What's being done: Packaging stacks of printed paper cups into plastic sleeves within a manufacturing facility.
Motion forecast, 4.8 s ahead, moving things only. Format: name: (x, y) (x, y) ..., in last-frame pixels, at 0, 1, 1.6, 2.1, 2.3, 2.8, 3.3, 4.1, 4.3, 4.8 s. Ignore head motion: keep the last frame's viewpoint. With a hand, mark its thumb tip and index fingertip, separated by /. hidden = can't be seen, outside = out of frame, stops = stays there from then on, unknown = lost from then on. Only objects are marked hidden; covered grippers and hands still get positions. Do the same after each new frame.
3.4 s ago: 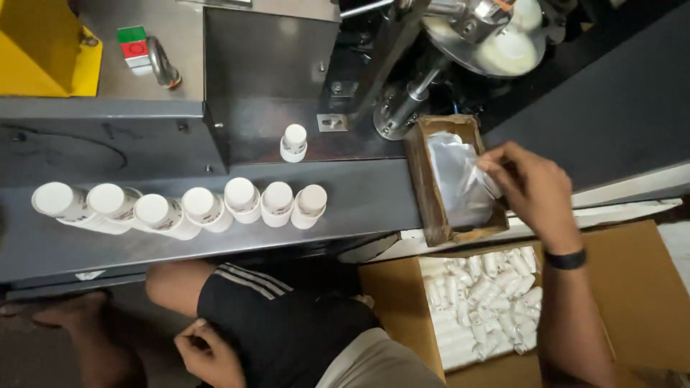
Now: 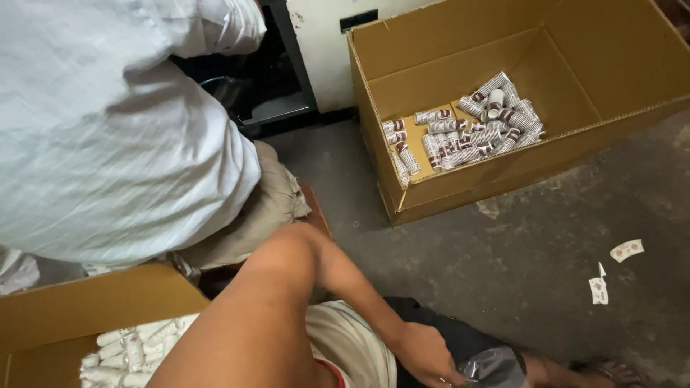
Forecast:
left hand: outside/(456, 386) outside outside outside outside outside outside outside outside outside

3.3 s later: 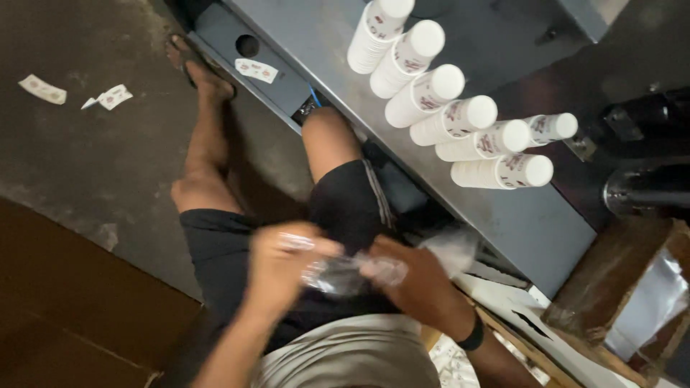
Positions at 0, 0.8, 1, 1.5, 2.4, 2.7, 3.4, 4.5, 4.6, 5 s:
stack of printed paper cups: (502, 171) (502, 171) (502, 171) (502, 171) (502, 171) (502, 171) (470, 210) (275, 238) (410, 293) hidden
bunch of clear plastic sleeves: (383, 269) (425, 265) (413, 277) (386, 268) (369, 280) (361, 274) (459, 240) (490, 275) (466, 272) (404, 251)
clear plastic sleeve: (329, 269) (345, 219) (349, 193) (346, 196) (330, 247) (368, 245) (471, 200) (275, 238) (408, 293) hidden
left hand: (323, 245)/(303, 258) (356, 260)/(345, 257) (346, 246)/(342, 244) (330, 243)/(329, 235) (321, 233)/(317, 229) (350, 255)/(348, 256) (424, 241)/(444, 228) (295, 236)/(302, 232) (343, 276)/(342, 275) (388, 270)/(391, 260)
right hand: (370, 281)/(364, 271) (381, 249)/(392, 242) (369, 251)/(368, 246) (344, 255)/(351, 244) (362, 266)/(353, 257) (374, 271)/(369, 267) (466, 246)/(470, 225) (461, 270)/(478, 218) (445, 283)/(455, 215) (386, 278)/(404, 222)

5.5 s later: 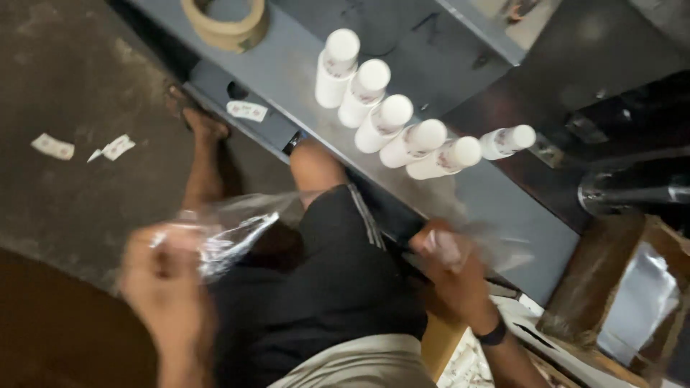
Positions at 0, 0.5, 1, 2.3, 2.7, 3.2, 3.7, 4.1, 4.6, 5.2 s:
stack of printed paper cups: (444, 158) (444, 158) (444, 158) (359, 297) (427, 328) hidden hidden hidden hidden hidden
stack of printed paper cups: (413, 143) (413, 143) (413, 143) (413, 143) (413, 143) (413, 143) (413, 143) (413, 143) (413, 143) (397, 232)
bunch of clear plastic sleeves: (458, 248) (398, 306) (471, 248) (420, 282) (447, 263) (380, 280) (374, 328) (412, 265) (471, 205) (374, 302)
clear plastic sleeve: (232, 232) (334, 266) (426, 201) (358, 297) (425, 329) hidden hidden hidden hidden hidden
clear plastic sleeve: hidden hidden hidden hidden hidden hidden (333, 244) (348, 218) (402, 164) (406, 229)
left hand: (220, 242)/(218, 243) (321, 265)/(316, 259) (408, 236)/(418, 224) (376, 271)/(379, 258) (365, 297)/(366, 287) (367, 280)/(368, 280) (356, 295)/(346, 294) (345, 264)/(339, 263) (395, 209)/(407, 196) (364, 244)/(361, 227)
right hand: (409, 246)/(416, 249) (368, 310)/(360, 301) (465, 206)/(464, 187) (393, 282)/(395, 261) (423, 279)/(432, 225) (367, 299)/(378, 256) (360, 310)/(374, 285) (374, 289)/(377, 286) (457, 174)/(451, 164) (364, 281)/(371, 273)

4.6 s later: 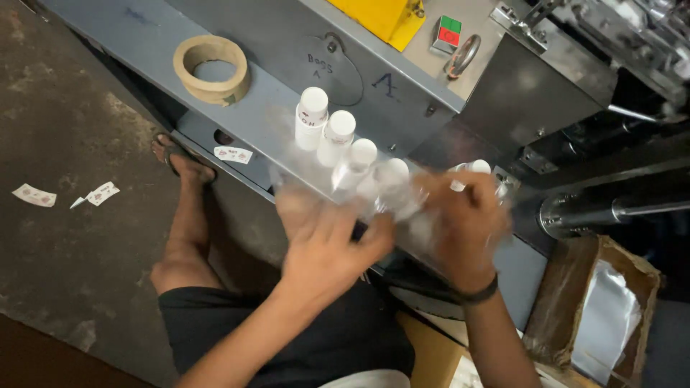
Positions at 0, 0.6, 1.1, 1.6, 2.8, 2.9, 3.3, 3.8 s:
stack of printed paper cups: (385, 181) (377, 254) (330, 299) (233, 303) hidden hidden hidden hidden
stack of printed paper cups: (355, 164) (355, 164) (355, 164) (355, 164) (355, 164) (355, 164) (355, 164) (371, 181)
bunch of clear plastic sleeves: (437, 226) (355, 325) (389, 276) (404, 271) (347, 251) (353, 263) (337, 296) (375, 165)
clear plastic sleeve: (372, 192) (383, 253) (331, 301) (232, 306) hidden hidden hidden hidden
left hand: (368, 233)/(377, 221) (345, 270)/(342, 254) (344, 288)/(350, 262) (228, 298)/(242, 284) (319, 277)/(311, 272) (309, 275)/(303, 270) (328, 291)/(322, 287) (348, 227)/(358, 213)
right hand: (423, 199)/(415, 190) (345, 304)/(351, 296) (364, 269)/(359, 254) (379, 276)/(380, 236) (340, 309)/(338, 310) (335, 312)/(334, 316) (345, 299)/(343, 293) (381, 197)/(384, 184)

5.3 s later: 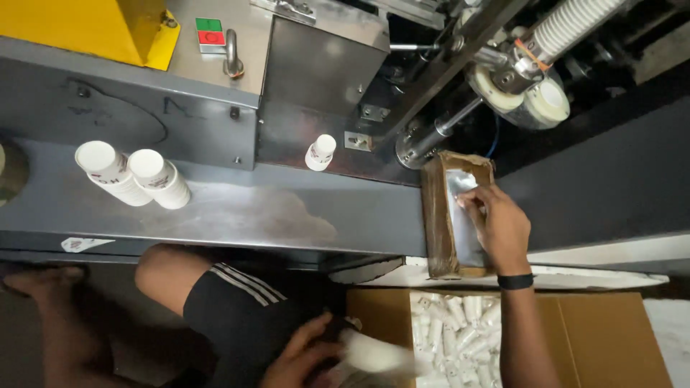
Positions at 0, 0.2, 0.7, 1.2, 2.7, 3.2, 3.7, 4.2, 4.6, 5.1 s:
stack of printed paper cups: (160, 178) (160, 178) (160, 178) (160, 178) (160, 178) (160, 178) (160, 178) (172, 194) (208, 239) hidden
clear plastic sleeve: (464, 199) (460, 202) (466, 222) (406, 261) (248, 288) (226, 324) (202, 341) (164, 175) (201, 225) hidden
left hand: (269, 362)/(258, 335) (268, 315)/(262, 304) (345, 293)/(338, 279) (389, 257)/(390, 258) (229, 335)/(227, 337) (209, 329)/(208, 321) (222, 349)/(221, 336) (176, 243)/(177, 226) (206, 300)/(196, 268) (225, 325)/(222, 310)
right hand: (461, 201)/(462, 195) (457, 203)/(462, 199) (465, 219)/(468, 215) (401, 266)/(411, 229) (289, 223)/(310, 218) (242, 339)/(246, 337) (238, 347)/(232, 341) (202, 196)/(201, 183) (230, 254)/(231, 239) outside/(203, 372)

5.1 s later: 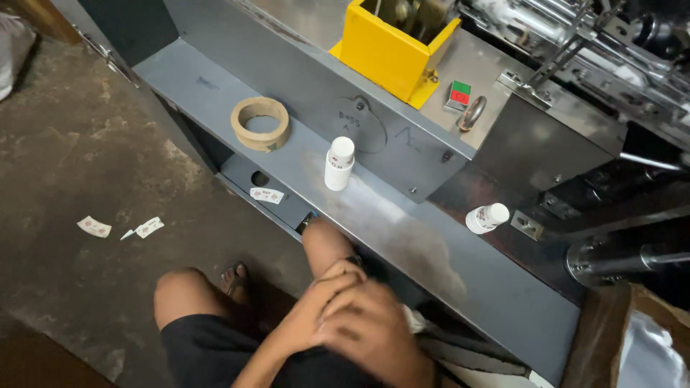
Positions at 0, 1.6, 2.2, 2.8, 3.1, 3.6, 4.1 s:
stack of printed paper cups: (339, 164) (342, 168) (367, 194) stops
short stack of paper cups: (487, 218) (487, 218) (487, 218) (487, 218) (487, 218) (487, 218) (452, 211)
tall stack of paper cups: hidden hidden (379, 274) (406, 211) (395, 208) stops
left hand: (353, 306)/(355, 292) (358, 191)/(330, 154) (327, 265)/(328, 240) (356, 276)/(350, 258) (354, 275)/(348, 261) (365, 280)/(357, 261) (374, 284)/(360, 261)
right hand: (320, 339)/(331, 330) outside (399, 304)/(417, 260) (384, 229)/(407, 205) (384, 222)/(409, 189) (399, 213)/(422, 183) (423, 224)/(449, 201)

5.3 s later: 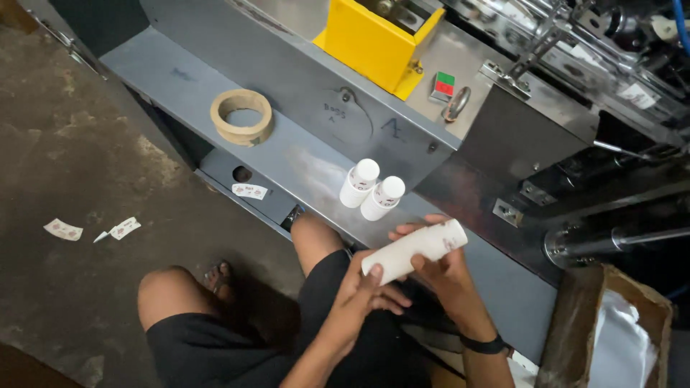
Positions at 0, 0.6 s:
short stack of paper cups: (442, 238) (415, 210)
partial stack of paper cups: (399, 258) (361, 259)
left hand: (377, 270)/(386, 259) (362, 262)/(359, 251)
right hand: (409, 257)/(423, 221) (394, 229)/(420, 201)

